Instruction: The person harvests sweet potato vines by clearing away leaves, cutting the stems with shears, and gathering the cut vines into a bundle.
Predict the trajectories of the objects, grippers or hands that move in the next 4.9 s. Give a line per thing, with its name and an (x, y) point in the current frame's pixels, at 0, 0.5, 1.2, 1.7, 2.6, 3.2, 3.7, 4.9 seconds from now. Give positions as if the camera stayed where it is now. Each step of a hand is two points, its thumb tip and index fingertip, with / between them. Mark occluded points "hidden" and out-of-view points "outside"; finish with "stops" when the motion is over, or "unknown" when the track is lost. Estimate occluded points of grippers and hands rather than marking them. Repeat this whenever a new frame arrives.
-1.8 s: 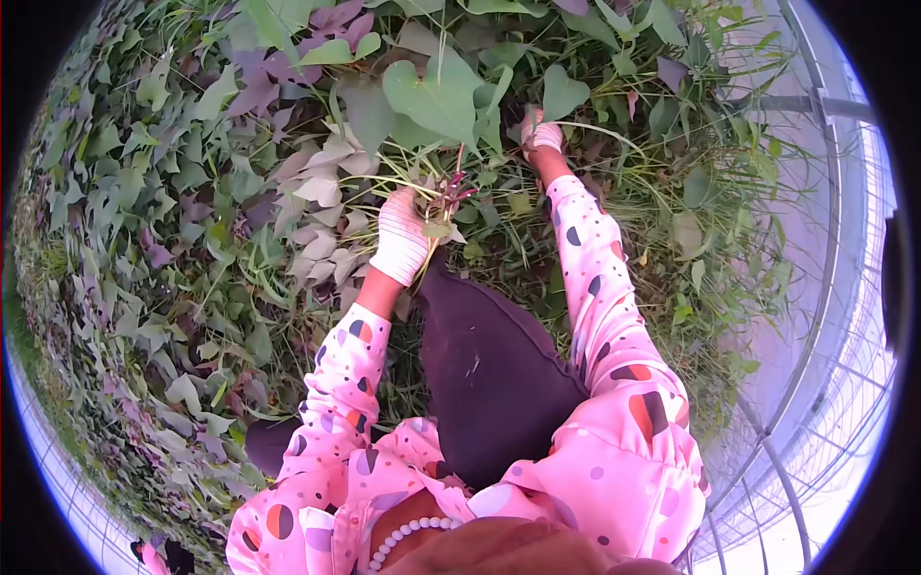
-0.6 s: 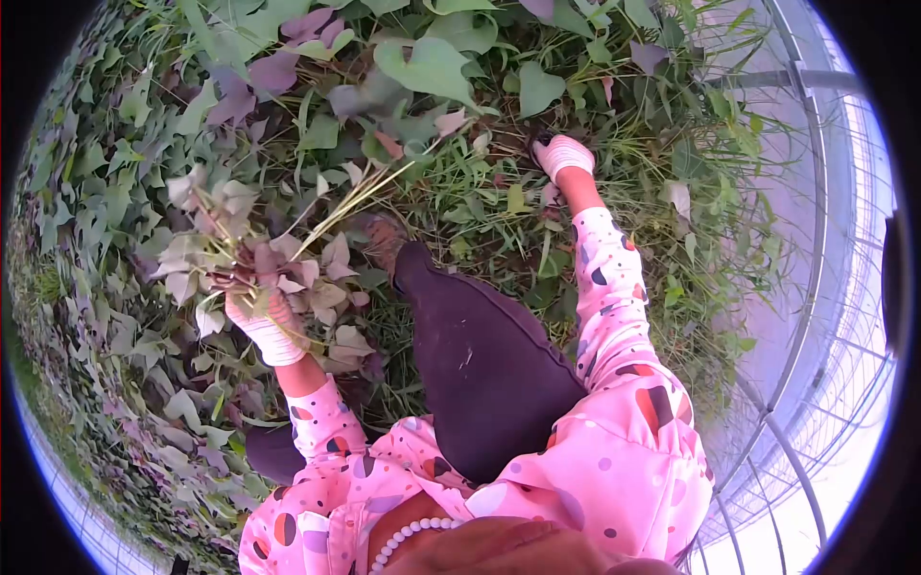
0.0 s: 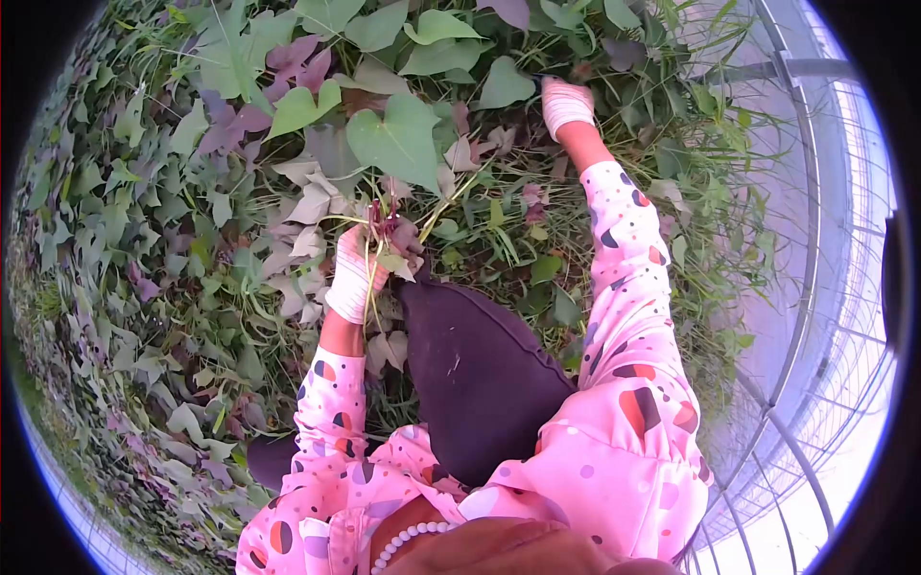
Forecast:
black shears: (486, 171) (425, 216) (562, 182) (568, 176) (579, 164) (567, 167) (543, 110) outside
bundle of purple-stemmed vines: (354, 237) (356, 228) (261, 299) (301, 289) (313, 278) (317, 272) (317, 268) (289, 548)
left hand: (407, 227)/(407, 229) (384, 213)/(385, 200) (204, 301)/(212, 282) (268, 273)/(274, 272) (329, 259)/(325, 252) (336, 254)/(334, 248) (346, 256)/(343, 246) outside/(267, 562)
right hand: (554, 98)/(550, 92) (417, 216)/(424, 205) (552, 200)/(561, 191) (479, 117)/(485, 112) (572, 163)/(588, 164) (568, 167)/(581, 168) (566, 125)/(561, 115) outside/(260, 565)

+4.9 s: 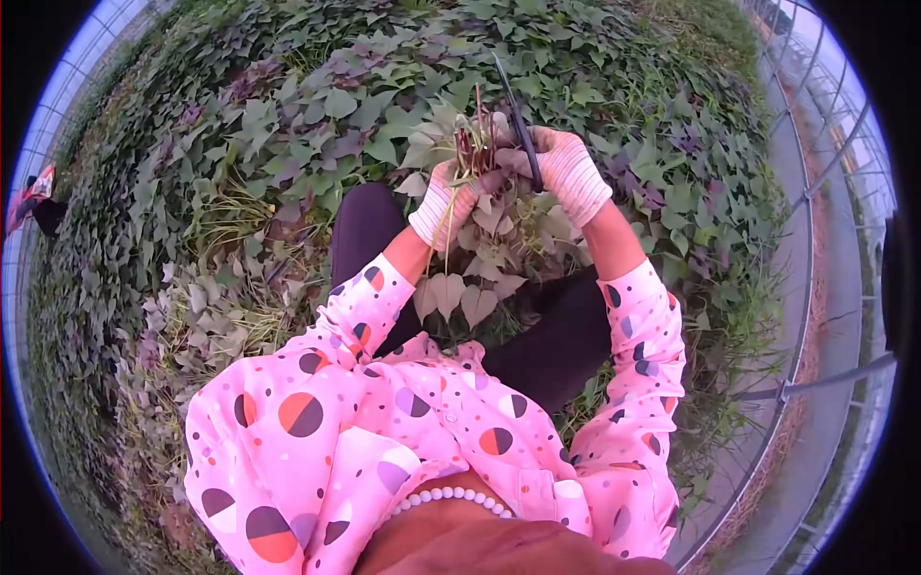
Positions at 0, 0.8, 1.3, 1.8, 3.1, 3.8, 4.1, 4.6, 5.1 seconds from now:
black shears: (521, 129) (516, 123) (502, 131) (559, 116) (572, 109) (600, 111) (585, 111) (474, 156) (480, 149)
bundle of purple-stemmed vines: (478, 187) (475, 203) (482, 215) (404, 188) (250, 365) hidden hidden hidden hidden
left hand: (510, 178)/(512, 157) (497, 185)/(498, 172) (499, 200)/(507, 188) (371, 155)/(391, 137) (319, 367)/(307, 366) (301, 294)/(298, 290) (369, 161)/(372, 157) (418, 192)/(420, 184) (434, 147)/(438, 143)
right hand: (505, 157)/(507, 147) (494, 145)/(494, 141) (484, 157)/(485, 156) (529, 116)/(530, 112) (547, 113)/(544, 107) (579, 102)/(567, 100) (567, 102)/(558, 119) (472, 158)/(480, 162) (475, 146)/(484, 152)

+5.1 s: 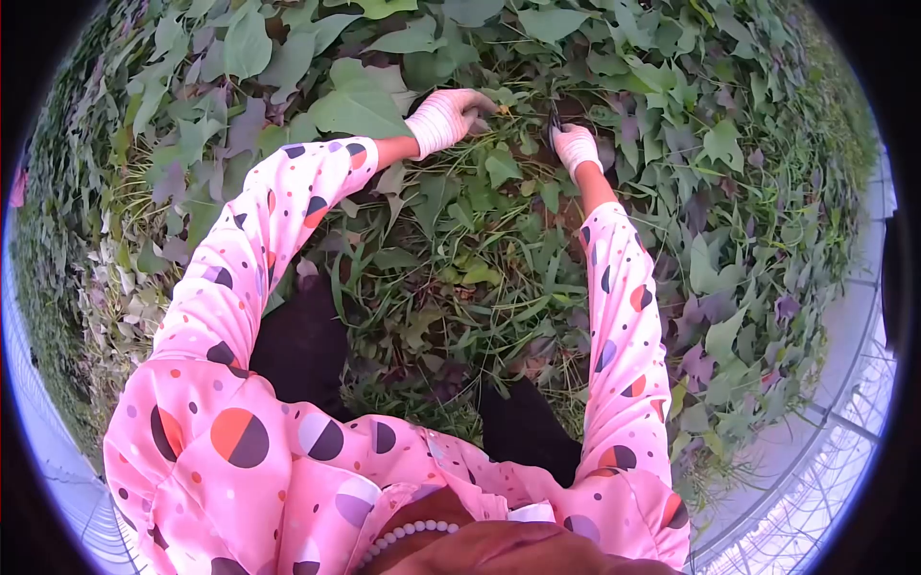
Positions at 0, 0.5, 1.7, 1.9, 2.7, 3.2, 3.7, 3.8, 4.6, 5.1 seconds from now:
black shears: (554, 125) (566, 169) (536, 127) (531, 120) (531, 114) (530, 113) (528, 103) (527, 108) (521, 132) (555, 127)
green vine cutting with a yellow leaf: (486, 115) (487, 126) (477, 89) (476, 79) (469, 78) (471, 80) (473, 84) (470, 84) (460, 98) (452, 108)
left hand: (477, 117)/(487, 110) (463, 133)/(475, 123) (454, 67)/(475, 74) (477, 73)/(476, 70) (458, 78)/(468, 61) (458, 76)/(468, 62) (460, 81)/(465, 68) (451, 90)/(457, 77) (470, 122)/(468, 87) (476, 168)/(474, 128)
right hand: (549, 121)/(557, 130) (560, 169)/(566, 174) (526, 111)/(537, 107) (515, 108)/(529, 109) (519, 98)/(519, 118) (521, 95)/(518, 109) (518, 90)/(512, 96) (519, 103)/(522, 105) (515, 125)/(518, 122) (533, 138)/(518, 130)

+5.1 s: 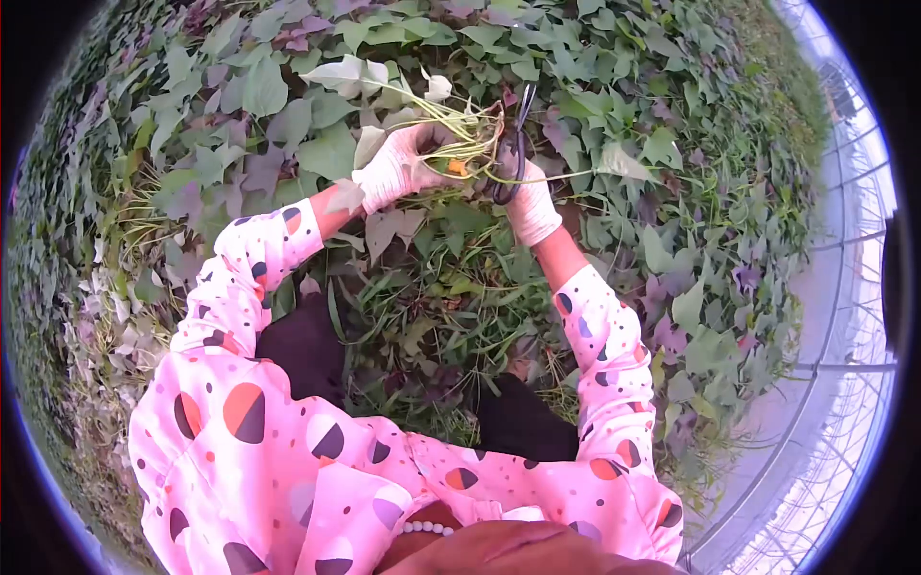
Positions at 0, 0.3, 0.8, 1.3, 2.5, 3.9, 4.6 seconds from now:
black shears: (515, 147) (609, 208) outside hidden (407, 157) (313, 143) (320, 158)
green vine cutting with a yellow leaf: (439, 138) (432, 204) (245, 500) hidden hidden hidden hidden
left hand: (460, 180)/(456, 152) (482, 184)/(504, 170) outside/(360, 529) unknown
right hand: (500, 155)/(487, 153) (554, 252)/(554, 201) outside/(393, 572) unknown

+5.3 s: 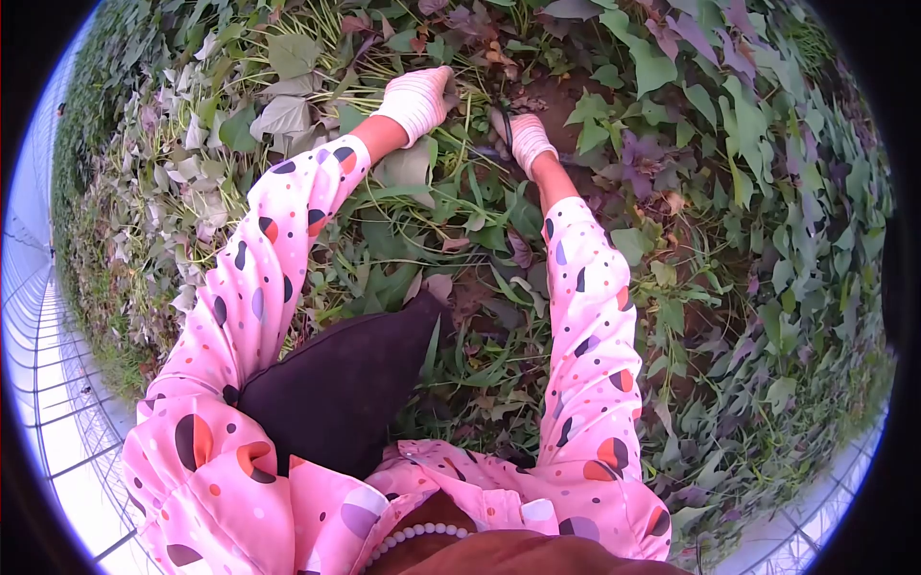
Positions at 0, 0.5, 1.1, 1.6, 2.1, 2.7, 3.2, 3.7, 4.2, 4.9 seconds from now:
black shears: (502, 131) (527, 226) (512, 106) (476, 246) (475, 230) (466, 210) (474, 221) (456, 191) (445, 182) (444, 190)
green vine cutting with broad pale leaves: (374, 86) (222, 117) hidden hidden hidden hidden hidden hidden hidden hidden
leafy green vine cutting: hidden hidden (350, 174) (303, 125) hidden hidden hidden hidden hidden hidden
leafy green vine cutting: hidden hidden hidden hidden (359, 150) (360, 152) (275, 111) hidden hidden hidden
leafy green vine cutting: hidden hidden hidden hidden hidden hidden hidden (399, 173) (378, 163) (376, 165)
left hand: (457, 99)/(445, 89) (142, 109)/(156, 107) (396, 215)/(395, 199) (321, 128)/(313, 114) (405, 169)/(424, 155) (407, 177)/(417, 166) (284, 111)/(267, 100) (389, 168)/(416, 151) (391, 143)/(412, 132) (387, 149)/(399, 136)
right hand: (487, 110)/(490, 137) (515, 219)/(512, 228) (503, 94)/(513, 105) (475, 254)/(492, 250) (473, 236)/(500, 231) (470, 223)/(492, 216) (470, 231)/(490, 229) (450, 199)/(476, 194) (450, 189)/(468, 182) (446, 194)/(465, 188)

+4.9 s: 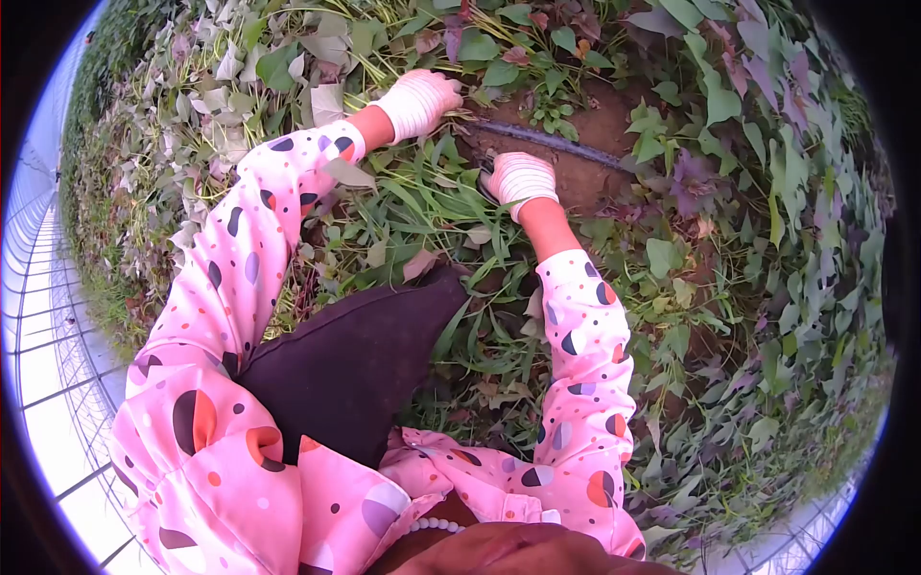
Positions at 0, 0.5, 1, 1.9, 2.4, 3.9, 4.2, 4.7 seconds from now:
black shears: (485, 167) (606, 97) (529, 118) (500, 105) (565, 153) outside outside outside
leafy green vine cutting: (420, 126) (313, 72) hidden hidden hidden hidden hidden hidden
long green vine cutting: hidden (447, 78) (447, 78) (432, 1) outside hidden hidden hidden
left hand: (436, 113)/(450, 103) (323, 74)/(310, 58) (414, 102)/(428, 86) (486, 38)/(486, 31) outside outside outside unknown
right hand: (487, 171)/(506, 169) (595, 80)/(595, 99) (525, 110)/(543, 126) (498, 105)/(515, 109) (555, 148)/(559, 147) outside outside outside

